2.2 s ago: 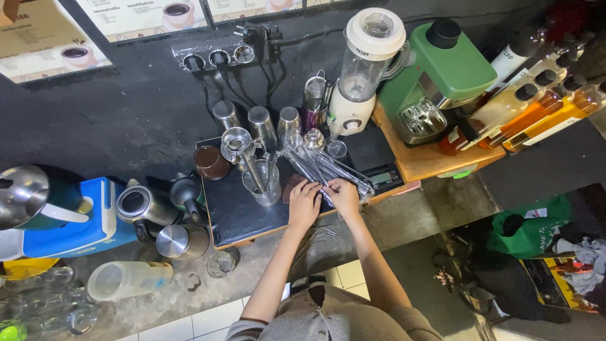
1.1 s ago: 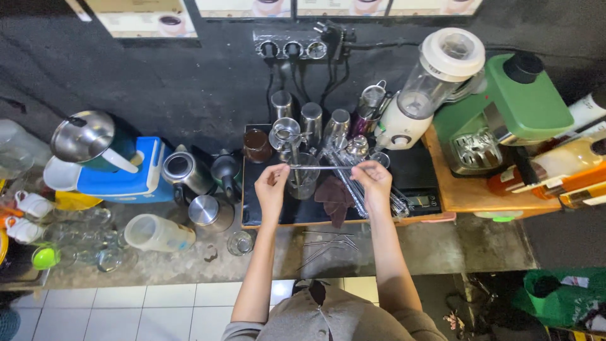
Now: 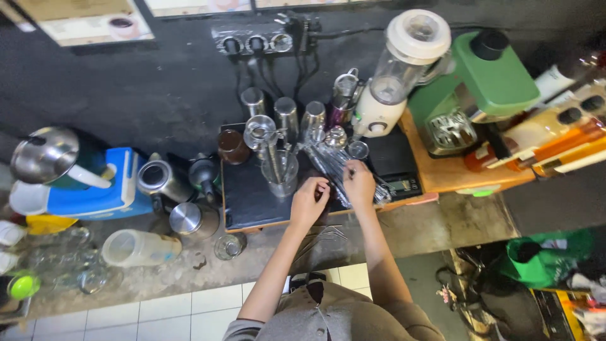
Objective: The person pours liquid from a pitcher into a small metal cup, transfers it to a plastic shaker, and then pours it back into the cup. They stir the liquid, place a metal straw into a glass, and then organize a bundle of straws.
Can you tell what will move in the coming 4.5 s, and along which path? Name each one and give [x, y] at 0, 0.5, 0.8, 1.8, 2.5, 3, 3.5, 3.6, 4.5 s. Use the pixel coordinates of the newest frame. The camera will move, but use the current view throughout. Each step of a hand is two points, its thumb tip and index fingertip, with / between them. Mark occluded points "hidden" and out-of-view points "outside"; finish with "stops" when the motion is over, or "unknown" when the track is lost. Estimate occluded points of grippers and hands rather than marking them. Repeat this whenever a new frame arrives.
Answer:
plastic-wrapped straw: hidden hidden [362, 168] [312, 164] [285, 167] hidden hidden hidden hidden
plastic-wrapped straw: hidden hidden hidden hidden hidden hidden hidden [348, 168] [281, 176]
left hand: [328, 188]/[325, 181] [373, 212]/[381, 194] [369, 205]/[371, 187] [281, 176]/[278, 173] [289, 181]/[286, 175] [353, 203]/[355, 187] [361, 207]/[361, 187] [358, 201]/[353, 177] [272, 182]/[262, 172]
right hand: [346, 168]/[348, 163] [382, 187]/[383, 179] [379, 185]/[379, 179] [347, 151]/[355, 141] [291, 160]/[289, 151] [362, 188]/[361, 183] [371, 189]/[370, 184] [367, 185]/[367, 180] [294, 179]/[294, 173]

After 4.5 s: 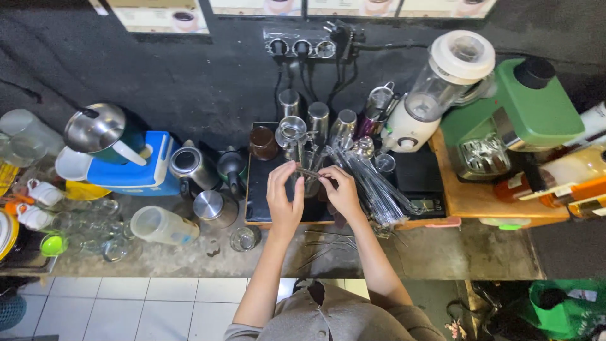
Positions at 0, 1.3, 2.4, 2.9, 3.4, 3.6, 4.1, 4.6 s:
plastic-wrapped straw: hidden hidden [378, 164] [326, 164] [299, 166] [308, 161] [289, 161] hidden
left hand: [301, 177]/[293, 165] [374, 200]/[380, 192] [374, 189]/[367, 164] [323, 169]/[307, 146] [266, 171]/[262, 164] [270, 170]/[268, 164] [288, 179]/[284, 170] [329, 183]/[328, 177]
right hand: [320, 179]/[321, 173] [392, 188]/[392, 178] [383, 184]/[386, 181] [336, 179]/[337, 176] [325, 166]/[330, 160] [339, 157]/[346, 149] [291, 147]/[291, 144] [336, 163]/[337, 156]

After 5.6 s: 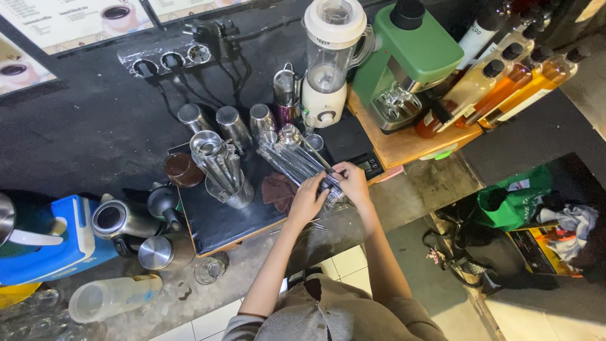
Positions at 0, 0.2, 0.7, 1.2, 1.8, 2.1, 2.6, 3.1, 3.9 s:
plastic-wrapped straw: [320, 159] [309, 169] [280, 180] [250, 192] [219, 174] [206, 187] [227, 177] hidden hidden
left hand: [328, 191]/[323, 172] [308, 176]/[301, 162] [282, 186]/[282, 177] [253, 193]/[253, 185] [221, 197]/[212, 188] [220, 198]/[203, 186] [236, 190]/[228, 185] [318, 190]/[315, 175] [310, 177]/[297, 159]
right hand: [334, 175]/[334, 168] [317, 182]/[318, 175] [280, 161]/[273, 146] [247, 171]/[241, 167] [226, 156]/[225, 150] [203, 172]/[200, 169] [232, 174]/[225, 165] [335, 167]/[335, 160] [318, 167]/[320, 160]

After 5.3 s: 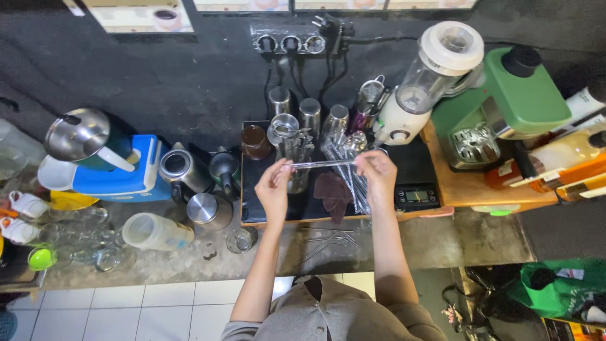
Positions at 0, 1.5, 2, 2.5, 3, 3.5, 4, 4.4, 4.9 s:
plastic-wrapped straw: hidden [349, 174] [333, 163] [301, 169] [290, 166] hidden hidden hidden hidden
left hand: [287, 168]/[285, 159] [353, 202]/[352, 196] [338, 177]/[333, 159] [292, 175]/[288, 163] [285, 177]/[288, 166] [342, 186]/[347, 179] [375, 213]/[382, 192] [374, 214]/[381, 193] [365, 182]/[362, 158]
right hand: [359, 159]/[361, 156] [361, 194]/[365, 193] [343, 185]/[346, 181] [310, 175]/[312, 171] [292, 176]/[292, 167] [347, 179]/[348, 168] [392, 201]/[393, 197] [390, 200]/[391, 198] [369, 186]/[372, 183]

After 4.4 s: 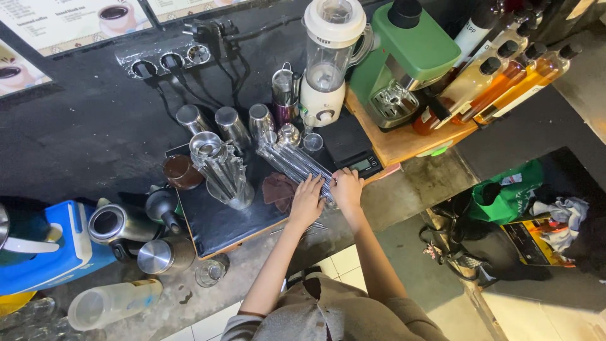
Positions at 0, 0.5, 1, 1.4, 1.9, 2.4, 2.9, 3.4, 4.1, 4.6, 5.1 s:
plastic-wrapped straw: hidden [289, 153] [242, 190] [205, 201] [228, 181] [224, 188] hidden hidden hidden hidden hidden
plastic-wrapped straw: hidden hidden hidden hidden hidden hidden hidden hidden [297, 169] [281, 171] [250, 181]
left hand: [323, 200]/[322, 179] [299, 176]/[287, 154] [237, 197]/[218, 182] [186, 217]/[166, 209] [221, 210]/[210, 199] [233, 205]/[226, 200] [301, 198]/[298, 185] [314, 203]/[310, 185] [311, 201]/[308, 187] [282, 176]/[269, 158] [223, 191]/[209, 183]
right hand: [333, 181]/[334, 179] [308, 176]/[310, 173] [261, 194]/[259, 190] [234, 197]/[232, 192] [246, 157]/[247, 152] [223, 193]/[225, 185] [307, 176]/[307, 174] [314, 187]/[315, 185] [317, 180]/[317, 180] [305, 182]/[306, 181] [287, 174]/[288, 172]

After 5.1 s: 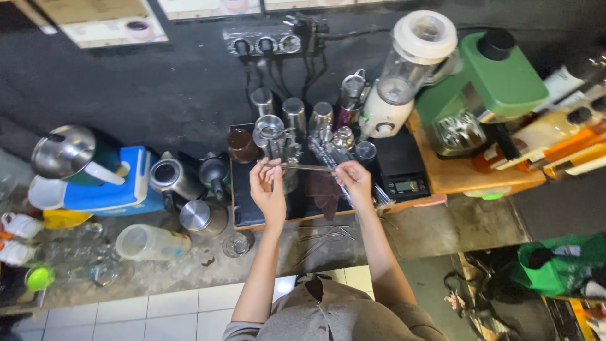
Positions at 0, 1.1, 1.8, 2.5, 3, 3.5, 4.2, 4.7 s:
plastic-wrapped straw: [303, 167] [271, 162] hidden hidden hidden hidden hidden hidden
plastic-wrapped straw: hidden hidden hidden [350, 166] [297, 171] [271, 173] hidden hidden
left hand: [278, 168]/[268, 158] [272, 180]/[268, 176] [364, 205]/[369, 190] [357, 186]/[345, 155] [296, 184]/[288, 163] [267, 187]/[258, 167] [317, 185]/[317, 171] [361, 203]/[364, 189]
right hand: [338, 170]/[338, 168] [273, 167]/[276, 160] [382, 192]/[384, 187] [358, 185]/[360, 179] [305, 183]/[307, 179] [277, 182]/[276, 173] [329, 180]/[332, 172] [380, 197]/[382, 187]

